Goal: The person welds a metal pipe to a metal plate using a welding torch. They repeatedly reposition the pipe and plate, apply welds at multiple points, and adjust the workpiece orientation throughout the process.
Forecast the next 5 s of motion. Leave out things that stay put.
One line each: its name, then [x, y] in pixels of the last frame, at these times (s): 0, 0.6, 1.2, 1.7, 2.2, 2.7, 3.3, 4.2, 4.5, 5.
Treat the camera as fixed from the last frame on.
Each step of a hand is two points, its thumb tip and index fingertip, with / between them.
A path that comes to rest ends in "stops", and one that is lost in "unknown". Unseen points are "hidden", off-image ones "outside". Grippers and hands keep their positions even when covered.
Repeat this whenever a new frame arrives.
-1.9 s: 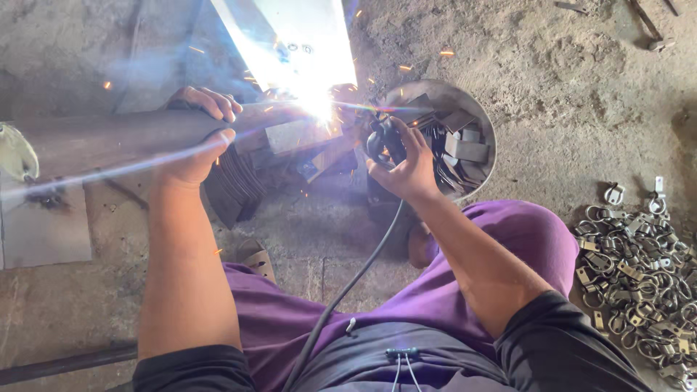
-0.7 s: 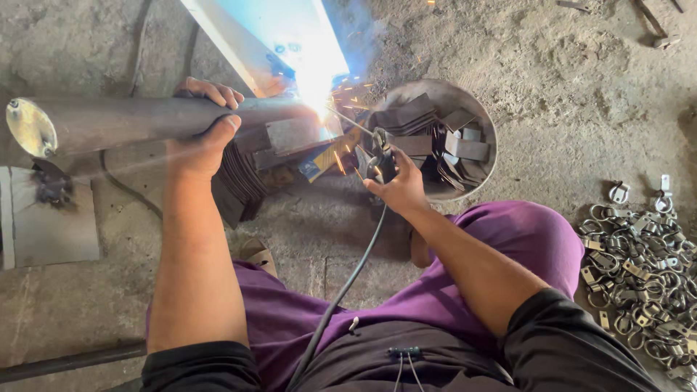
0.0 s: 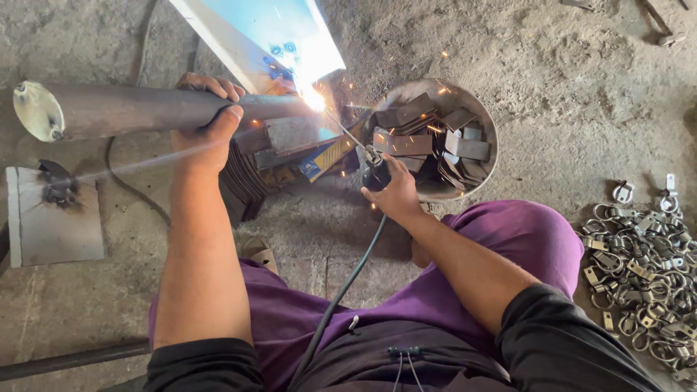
dark metal pipe with white plate: [245, 107] [241, 103] [220, 104] [217, 103] [216, 105] [217, 105] [216, 105] [272, 93] [319, 147] [334, 169]
black welding electrode holder: [375, 170] [370, 172] [367, 165] [367, 164] [365, 164] [366, 163] [366, 163] [427, 112] [394, 124] [366, 138]
left hand: [239, 111]/[214, 92] [217, 97]/[187, 85] [187, 100]/[157, 90] [181, 100]/[156, 92] [179, 103]/[150, 95] [174, 104]/[148, 98] [172, 109]/[150, 103] [299, 137]/[291, 109] [335, 192]/[333, 189] [353, 251]/[363, 248]
right hand: [363, 189]/[384, 152] [362, 189]/[377, 154] [362, 183]/[370, 150] [363, 180]/[370, 147] [361, 181]/[369, 146] [361, 180]/[370, 146] [359, 180]/[368, 147] [410, 129]/[431, 100] [375, 154]/[403, 108] [359, 167]/[371, 120]

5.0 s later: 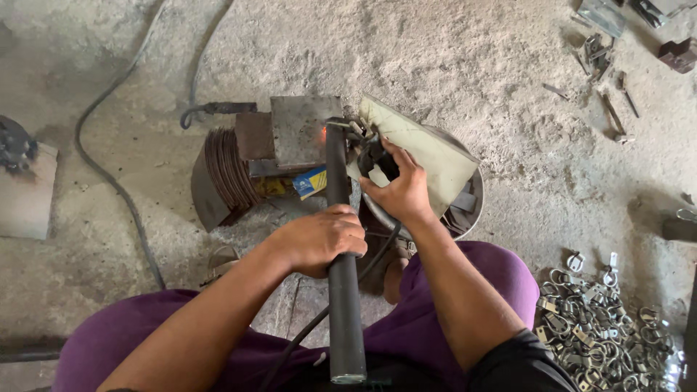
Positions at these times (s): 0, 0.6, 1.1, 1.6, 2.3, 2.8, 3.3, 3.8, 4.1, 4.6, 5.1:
dark metal pipe with white plate: [342, 174] [341, 181] [339, 178] [339, 174] [337, 169] [334, 168] [333, 163] [333, 158] stops
black welding electrode holder: [376, 152] [374, 154] [376, 149] [379, 148] [381, 145] [383, 144] [383, 144] [388, 142] stops
left hand: [341, 257]/[354, 256] [349, 261]/[346, 259] [341, 263]/[342, 257] [344, 255]/[354, 244] [342, 254]/[347, 242] [338, 248]/[342, 236] [337, 244]/[336, 230] [331, 242]/[331, 228] stops
right hand: [361, 178]/[384, 137] [361, 177]/[379, 136] [364, 174]/[384, 134] [366, 172]/[387, 136] [368, 171]/[390, 134] [369, 171]/[392, 135] stops

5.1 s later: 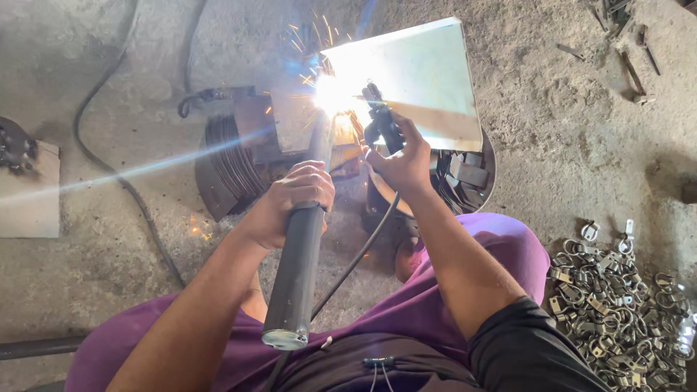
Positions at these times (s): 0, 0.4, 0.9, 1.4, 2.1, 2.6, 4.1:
dark metal pipe with white plate: [325, 139] [325, 140] [324, 140] [316, 127] outside [561, 26] [561, 26]
dark metal pipe with white plate: [28, 184] [28, 184] [28, 184] [28, 184] hidden hidden [8, 183]
black welding electrode holder: [382, 120] [382, 120] [381, 119] [391, 114] [540, 196] [512, 186] [467, 145]
left hand: [326, 227]/[324, 213] [325, 232]/[324, 213] [324, 231]/[321, 213] [319, 205]/[313, 191] outside [239, 146]/[235, 114] [25, 229]/outside
right hand: [368, 150]/[388, 113] [369, 149]/[392, 113] [366, 150]/[390, 113] [371, 139]/[400, 103] [560, 180]/[552, 188] [535, 171]/[523, 176] [464, 137]/[462, 133]

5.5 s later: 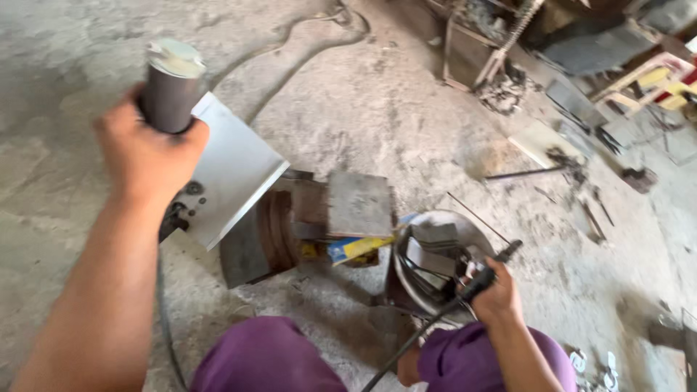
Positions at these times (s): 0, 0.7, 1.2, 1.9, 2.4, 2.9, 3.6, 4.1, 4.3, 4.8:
dark metal pipe with white plate: [207, 158] [383, 209] [382, 210] [392, 204] stops
black welding electrode holder: [485, 277] [479, 271] [426, 249] [353, 211] stops
left hand: [195, 127]/[176, 113] [442, 220]/[461, 217] [450, 226]/[467, 220] [300, 174]/[296, 170] [311, 215]/[299, 221] [359, 289]/[354, 282] [378, 301]/[363, 291] [365, 305]/[363, 293] [378, 302]/[375, 291] [368, 295]/[363, 289]
right hand: [490, 261]/[481, 265] [470, 260]/[477, 262] [404, 261]/[421, 236] [353, 237]/[357, 197] stops

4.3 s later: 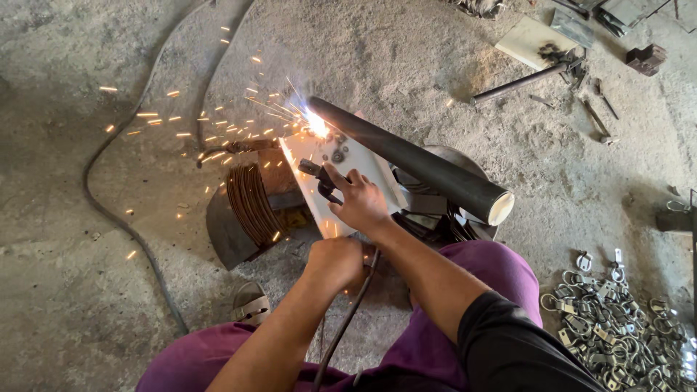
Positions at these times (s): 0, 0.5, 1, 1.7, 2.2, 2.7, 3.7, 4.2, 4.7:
dark metal pipe with white plate: [368, 159] [367, 160] [367, 159] [366, 159] [363, 159] [359, 158] [344, 163] [385, 176] [372, 177]
black welding electrode holder: [325, 180] [326, 180] [326, 181] [326, 181] [325, 181] [323, 179] [313, 188] [323, 152] [308, 158]
left hand: [364, 274]/[361, 262] [355, 266]/[350, 260] [351, 267]/[350, 263] [350, 266]/[349, 263] [350, 261]/[349, 260] [361, 268]/[353, 259] [325, 201]/[344, 153] [348, 198]/[356, 175] [325, 206]/[335, 177]
right hand: [330, 208]/[326, 164] [332, 208]/[326, 165] [331, 209]/[327, 165] [330, 207]/[329, 165] [330, 209]/[328, 168] [325, 207]/[325, 164] [292, 204]/[307, 168] [303, 156]/[336, 138] [294, 159]/[306, 139]

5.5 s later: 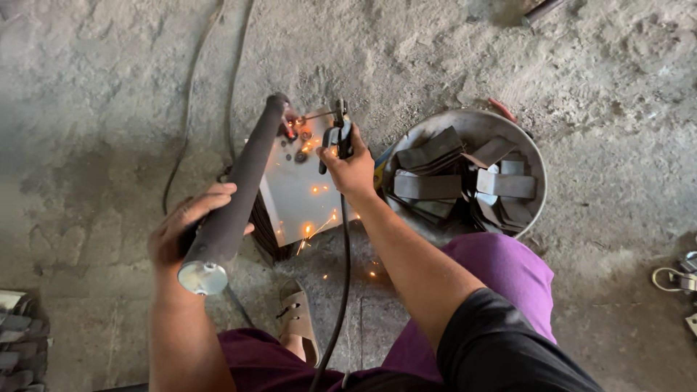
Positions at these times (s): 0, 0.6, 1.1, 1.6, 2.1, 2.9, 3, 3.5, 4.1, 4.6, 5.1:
black welding electrode holder: [339, 136] [331, 145] [331, 147] [334, 149] [328, 152] stops
left hand: [252, 228]/[223, 205] [243, 240]/[212, 206] [274, 184]/[247, 151] [279, 168]/[264, 149] [276, 166]/[259, 147] [274, 169]/[261, 152] [274, 167]/[260, 148] [279, 168]/[270, 147] [280, 169]/[269, 161] [280, 169]/[265, 152] [275, 168]/[239, 133]
right hand: [319, 148]/[348, 121] [308, 161]/[340, 127] [308, 160]/[340, 131] [316, 168]/[334, 140] [307, 170]/[340, 137] [303, 174]/[324, 139] [308, 176]/[328, 146] [308, 173]/[326, 141] [308, 176]/[321, 145] [308, 176]/[322, 147] [308, 178]/[330, 142]

